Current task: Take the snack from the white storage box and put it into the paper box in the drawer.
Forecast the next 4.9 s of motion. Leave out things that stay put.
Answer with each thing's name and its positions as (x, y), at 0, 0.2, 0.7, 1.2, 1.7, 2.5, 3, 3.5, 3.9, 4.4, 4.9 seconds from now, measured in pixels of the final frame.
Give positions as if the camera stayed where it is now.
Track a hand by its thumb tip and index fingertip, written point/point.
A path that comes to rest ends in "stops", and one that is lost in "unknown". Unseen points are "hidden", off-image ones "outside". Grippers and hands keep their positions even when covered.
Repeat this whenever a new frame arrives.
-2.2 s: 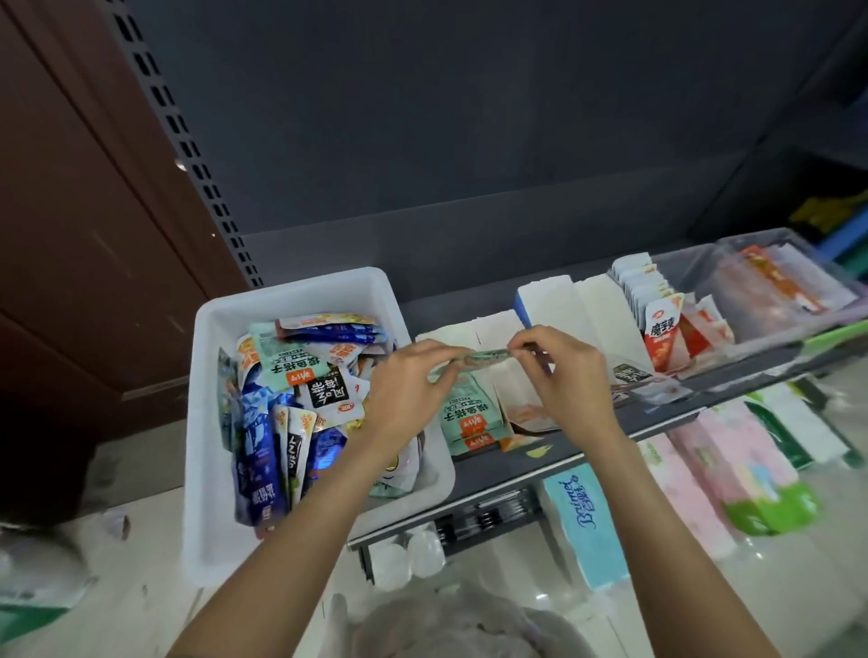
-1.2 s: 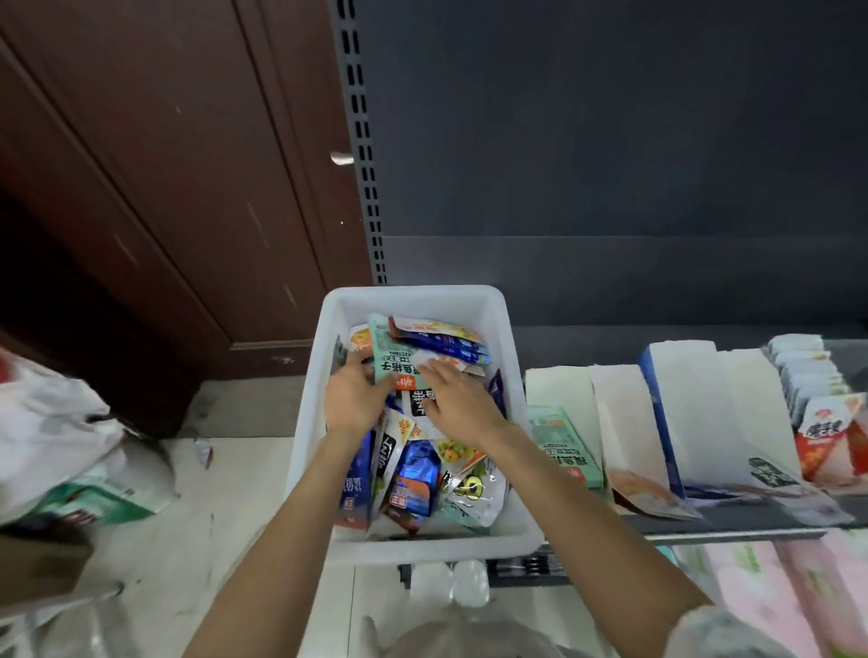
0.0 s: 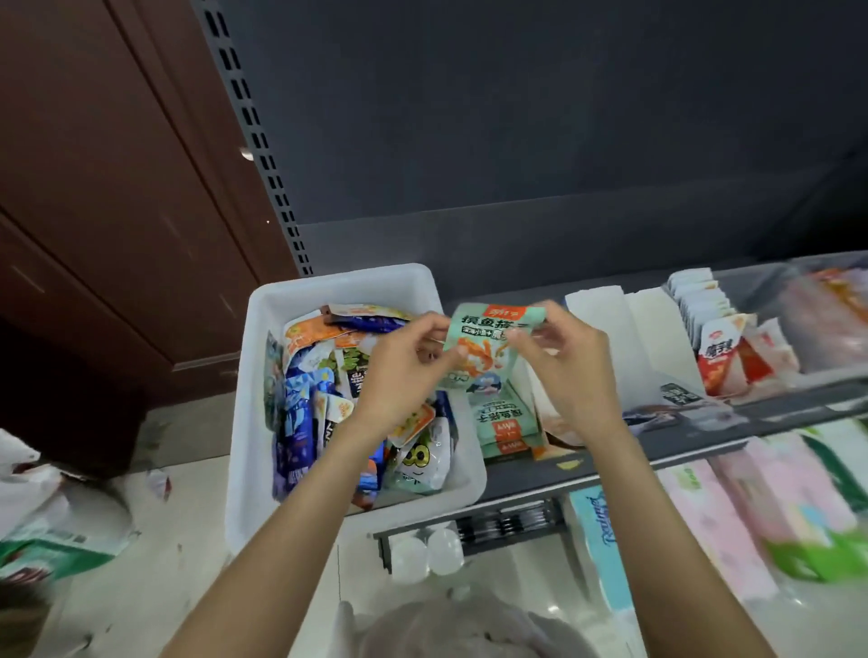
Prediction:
green snack packet: (486, 346) (523, 353) (499, 394) (503, 410) stops
white and black seaweed packet: (355, 369) (355, 369) (355, 369) (362, 381) (372, 387) (384, 391) (450, 402) (646, 382) (800, 367) (685, 397) (682, 394)
left hand: (466, 349)/(463, 334) (504, 349)/(495, 338) (480, 381)/(482, 374) (357, 420)/(340, 396) (339, 398)/(333, 394) (360, 352)/(339, 322) (445, 386)/(446, 382) (596, 374)/(598, 340) (695, 404)/(686, 377) (669, 404)/(672, 399) (687, 408)/(680, 397)
right hand: (508, 326)/(513, 322) (551, 334)/(559, 330) (534, 383)/(521, 375) (393, 402)/(381, 371) (391, 426)/(392, 423) (382, 368)/(378, 340) (490, 368)/(494, 377) (704, 380)/(699, 367) (858, 379)/(863, 369) (713, 391)/(693, 385) (746, 371)/(730, 361)

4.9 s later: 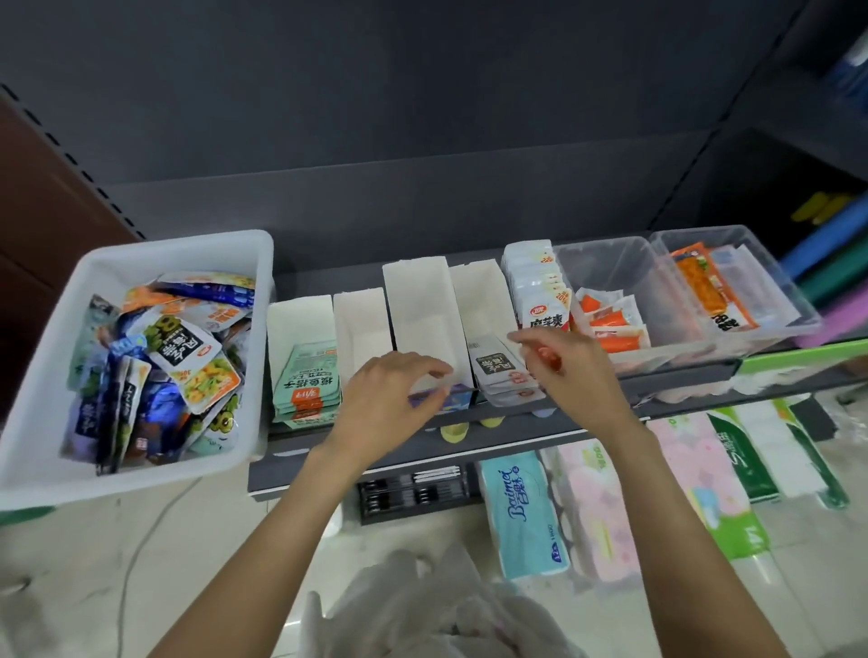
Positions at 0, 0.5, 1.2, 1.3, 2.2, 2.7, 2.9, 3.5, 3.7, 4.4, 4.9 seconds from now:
white and black seaweed packet: (178, 345) (178, 345) (203, 339) (202, 338) (212, 353) (513, 364) (563, 346) (511, 328) (496, 359) (492, 365) (492, 365)
white and orange snack packet: (208, 381) (208, 381) (208, 381) (208, 381) (208, 381) (208, 381) (208, 381) (208, 381) (208, 381) (208, 381) (201, 352)
left hand: (444, 382)/(449, 371) (172, 417)/(175, 397) (147, 399)/(138, 353) (145, 394)/(134, 350) (167, 345)/(189, 328) (478, 335)/(491, 325) (525, 321)/(533, 313) (477, 320)/(481, 321) (476, 335)/(479, 327) (202, 356)/(206, 345) (153, 377)/(147, 356)
right hand: (524, 347)/(511, 336) (277, 388)/(265, 387) (192, 361)/(226, 326) (205, 351)/(224, 318) (219, 352)/(215, 359) (565, 367)/(555, 357) (620, 343)/(608, 336) (547, 307)/(538, 303) (516, 333)/(506, 331) (276, 342)/(259, 331) (199, 387)/(202, 336)

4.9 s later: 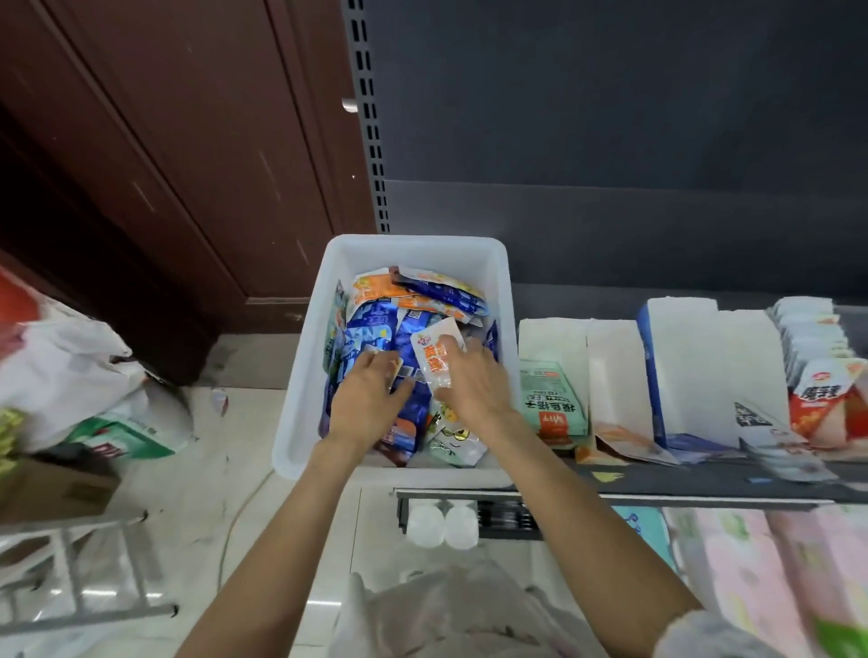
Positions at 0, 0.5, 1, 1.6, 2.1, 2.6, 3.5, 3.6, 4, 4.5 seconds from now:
white and orange snack packet: (438, 353) (549, 341) (656, 400) (623, 434) stops
white and black seaweed packet: hidden hidden (466, 406) (466, 406) (447, 402) (480, 387) outside outside (757, 412) (760, 420)
left hand: (411, 373)/(397, 350) (523, 366)/(524, 346) (630, 395)/(628, 384) (581, 398)/(584, 395) (427, 414)/(402, 367) (431, 400)/(407, 360) (763, 374)/(734, 326) (762, 390)/(711, 340) (741, 404)/(712, 345) (593, 382)/(582, 367)
right hand: (439, 389)/(446, 338) (573, 337)/(594, 305) (712, 395)/(697, 383) (679, 415)/(649, 396) (469, 379)/(458, 349) (503, 358)/(506, 328) outside outside (786, 437)/(749, 412) (713, 378)/(679, 367)

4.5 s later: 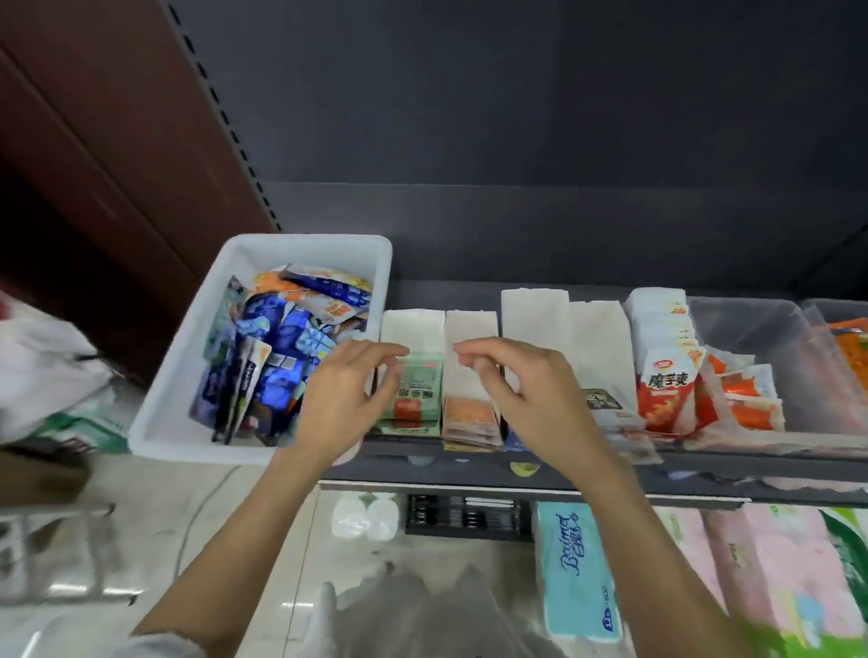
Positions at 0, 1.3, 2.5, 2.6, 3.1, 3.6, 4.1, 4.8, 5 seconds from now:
blue snack pouch: (287, 376) (293, 308) (535, 417) (530, 421) (533, 424) stops
blue snack pouch: hidden hidden (300, 336) (300, 336) (300, 336) (297, 339) (314, 285) (400, 326) (498, 343)
left hand: (398, 363)/(403, 351) (254, 316)/(267, 292) (494, 371)/(519, 350) (488, 369)/(518, 350) (380, 329)/(387, 323) (294, 380)/(284, 335) (260, 319)/(268, 311) (398, 302)/(403, 296) (499, 312)/(499, 306)
right hand: (478, 356)/(454, 347) (337, 321)/(332, 318) (559, 402)/(542, 396) (556, 411)/(538, 408) (436, 331)/(422, 326) (327, 340)/(334, 320) (359, 301)/(360, 296) (432, 311)/(438, 309) (537, 323)/(545, 322)

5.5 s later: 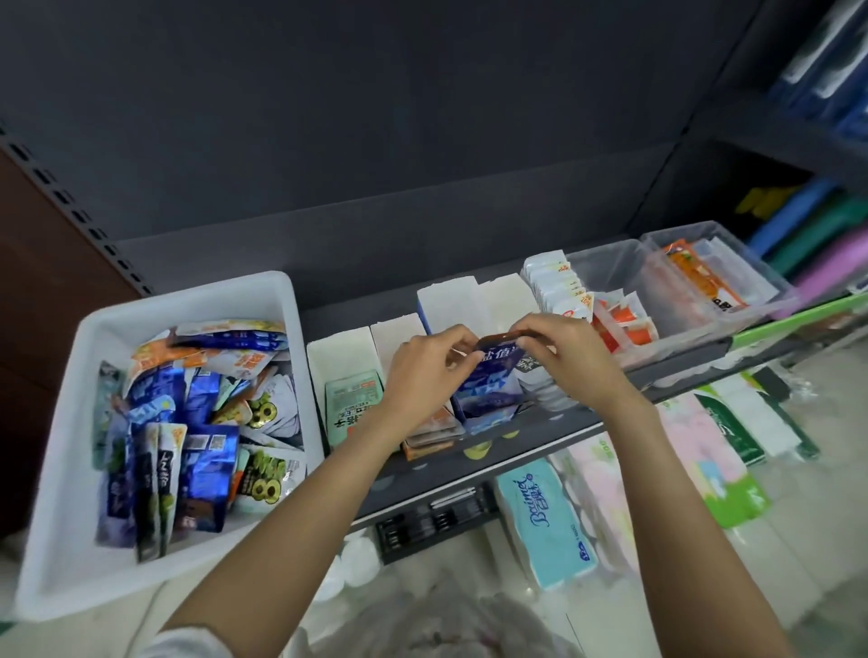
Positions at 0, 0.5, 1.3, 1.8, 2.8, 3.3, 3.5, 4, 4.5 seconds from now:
blue snack pouch: (491, 370) (488, 392) (448, 401) stops
white and orange snack packet: (228, 327) (228, 327) (228, 327) (222, 352) (382, 342) (427, 409) (428, 417) (421, 413) (421, 413)
left hand: (479, 351)/(472, 348) (457, 381)/(467, 374) (189, 462)/(177, 433) (187, 445)/(186, 419) (363, 333)/(377, 330) (411, 395)/(418, 379) (412, 428)/(422, 410) (185, 401)/(171, 383) (173, 364)/(167, 361)
right hand: (520, 336)/(511, 337) (522, 374)/(495, 368) (227, 384)/(211, 356) (246, 362)/(232, 345) (391, 336)/(399, 278) (449, 398)/(446, 397) (449, 413)/(442, 402) (228, 349)/(219, 338) (236, 355)/(224, 329)

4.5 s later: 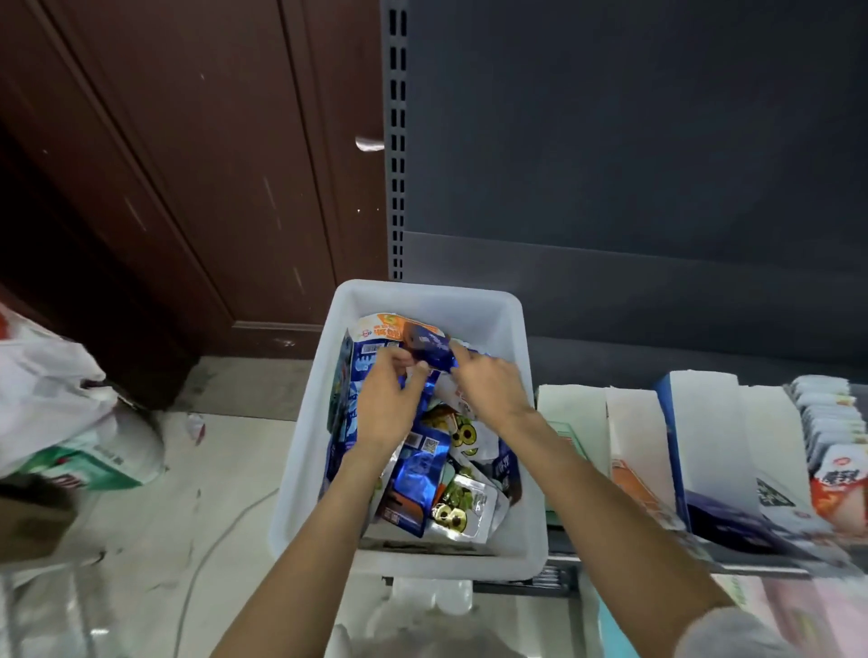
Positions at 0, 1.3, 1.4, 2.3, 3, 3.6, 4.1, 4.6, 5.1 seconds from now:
blue snack pouch: (431, 347) (551, 399) (596, 395) (741, 497) (724, 507) stops
blue snack pouch: hidden (444, 347) (444, 347) (444, 347) (444, 347) (430, 359) (454, 363) (619, 390) (774, 424)
left hand: (420, 361)/(411, 354) (543, 417)/(549, 386) (580, 415)/(587, 384) (718, 476)/(709, 463) (502, 420)/(495, 410) (408, 369)/(396, 362) (431, 359)/(419, 335) (602, 408)/(604, 394) (757, 432)/(746, 420)
right hand: (463, 367)/(458, 337) (621, 395)/(651, 343) (647, 400)/(670, 345) (799, 482)/(788, 475) (598, 425)/(572, 414) (428, 393)/(441, 358) (474, 369)/(500, 318) (690, 379)/(703, 368) outside

